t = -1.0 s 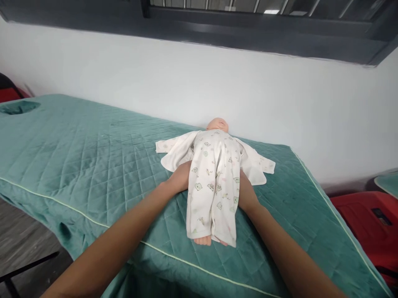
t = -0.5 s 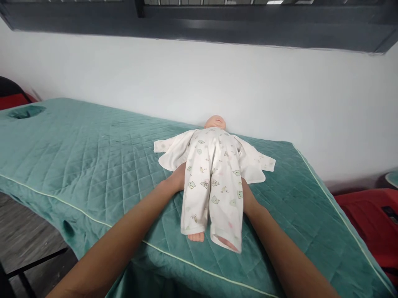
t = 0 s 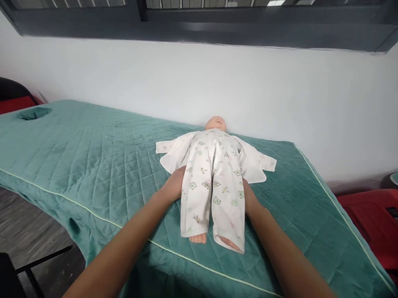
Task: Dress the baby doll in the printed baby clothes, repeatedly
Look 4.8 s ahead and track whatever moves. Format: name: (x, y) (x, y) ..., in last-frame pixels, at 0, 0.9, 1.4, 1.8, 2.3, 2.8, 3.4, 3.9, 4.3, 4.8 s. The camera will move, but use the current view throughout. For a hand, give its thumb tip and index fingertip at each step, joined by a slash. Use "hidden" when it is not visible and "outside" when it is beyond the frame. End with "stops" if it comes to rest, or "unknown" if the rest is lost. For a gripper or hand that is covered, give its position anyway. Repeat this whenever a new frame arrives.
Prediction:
white printed baby shirt: (182, 149) (181, 149) (179, 150) (181, 151) (193, 147) (209, 145) (212, 154) stops
white printed baby pants: (214, 185) (208, 187) stops
left hand: (197, 178)/(200, 176) (184, 175)/(192, 182) (169, 161)/(161, 157) (168, 161)/(167, 163) (168, 154)/(169, 160) (203, 155)/(209, 157) (212, 125)/(213, 125) (216, 124)/(216, 127) (217, 130)/(217, 130) (216, 131)/(216, 128)
right hand: (225, 181)/(219, 176) (233, 188)/(228, 196) (256, 176)/(256, 172) (259, 172)/(265, 178) (217, 174)/(222, 178) (221, 130)/(227, 134) (224, 131)/(224, 136) (222, 129)/(219, 130) (221, 131)/(219, 132) (219, 131)/(217, 131)

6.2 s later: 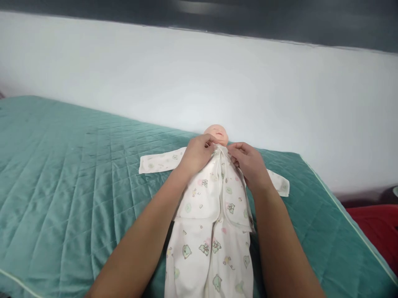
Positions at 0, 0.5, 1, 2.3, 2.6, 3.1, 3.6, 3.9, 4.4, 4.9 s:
left hand: (213, 146)/(220, 145) (210, 160)/(222, 152) (210, 155)/(219, 148) (216, 161)/(217, 162) (218, 162)/(217, 164) (217, 161)/(217, 163) (219, 161)/(220, 165) (220, 160)/(220, 163) (216, 162)/(220, 161) (217, 162)/(220, 157)
right hand: (228, 149)/(228, 150) (219, 171)/(223, 162) (218, 162)/(218, 152) (221, 167)/(225, 166) (223, 164)/(225, 168) (222, 167)/(226, 171) (228, 161)/(227, 166) (226, 163)/(223, 163) (219, 168)/(221, 164) (219, 171)/(220, 162)

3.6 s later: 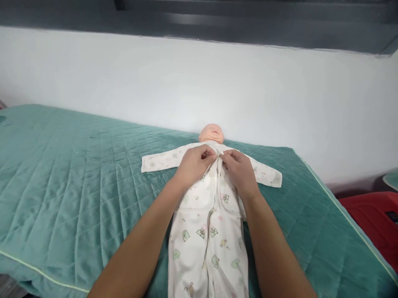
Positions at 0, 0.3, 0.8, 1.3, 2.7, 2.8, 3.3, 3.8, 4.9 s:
left hand: (215, 156)/(216, 159) (215, 155)/(216, 157) (212, 157)/(216, 156) (213, 157)/(216, 153) (211, 157)/(220, 160) (210, 156)/(219, 158) (208, 156)/(217, 158) (209, 156)/(219, 157) (214, 177)/(210, 180)
right hand: (223, 155)/(222, 160) (221, 157)/(219, 158) (215, 162)/(217, 159) (215, 164)/(216, 156) (225, 161)/(219, 159) (226, 161)/(219, 159) (223, 161)/(218, 162) (227, 155)/(226, 168) (221, 172)/(226, 183)

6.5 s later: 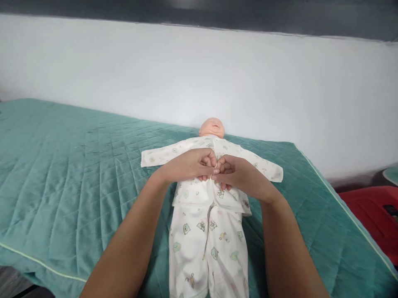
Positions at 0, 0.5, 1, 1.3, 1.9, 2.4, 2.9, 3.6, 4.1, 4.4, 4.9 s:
left hand: (219, 172)/(214, 169) (214, 173)/(215, 168) (214, 174)/(213, 170) (215, 170)/(218, 170) (195, 140)/(200, 139) (153, 162)/(153, 148) (145, 158)/(148, 153) (136, 145)/(141, 142) (141, 150)/(143, 148) (140, 155)/(140, 152) (151, 193)/(154, 186)
right hand: (213, 176)/(219, 173) (215, 172)/(218, 175) (218, 167)/(220, 168) (229, 152)/(230, 153) (235, 151)/(231, 152) (243, 161)/(246, 151) (269, 177)/(273, 168) (269, 175)/(273, 170) (269, 176)/(273, 170) (268, 178)/(272, 172) (262, 200)/(268, 184)

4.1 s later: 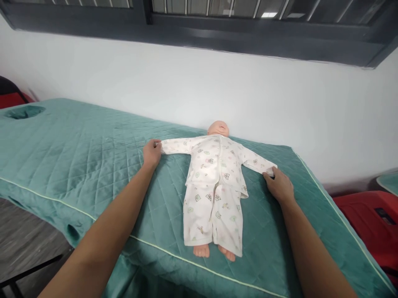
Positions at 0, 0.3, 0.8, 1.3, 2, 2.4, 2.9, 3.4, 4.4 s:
left hand: (160, 143)/(161, 142) (159, 148)/(159, 146) (169, 175)/(171, 170) (188, 246)/(191, 230) (178, 253)/(184, 250) (197, 263)/(204, 246) (214, 244)/(218, 242) (211, 260)/(217, 253) (192, 256)/(195, 256)
right hand: (265, 171)/(270, 167) (265, 172)/(269, 169) (258, 188)/(264, 176) (225, 258)/(227, 235) (217, 254)/(211, 257) (239, 261)/(237, 243) (237, 250)/(236, 249) (241, 264)/(241, 265) (210, 255)/(204, 250)

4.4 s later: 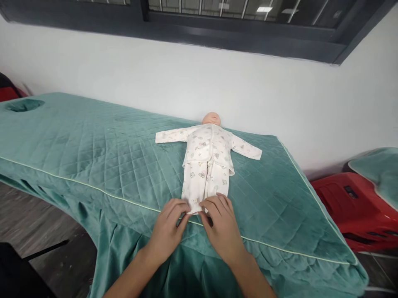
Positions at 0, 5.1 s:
left hand: (188, 212)/(191, 211) (191, 174)/(198, 169)
right hand: (203, 210)/(198, 207) (286, 181)/(291, 170)

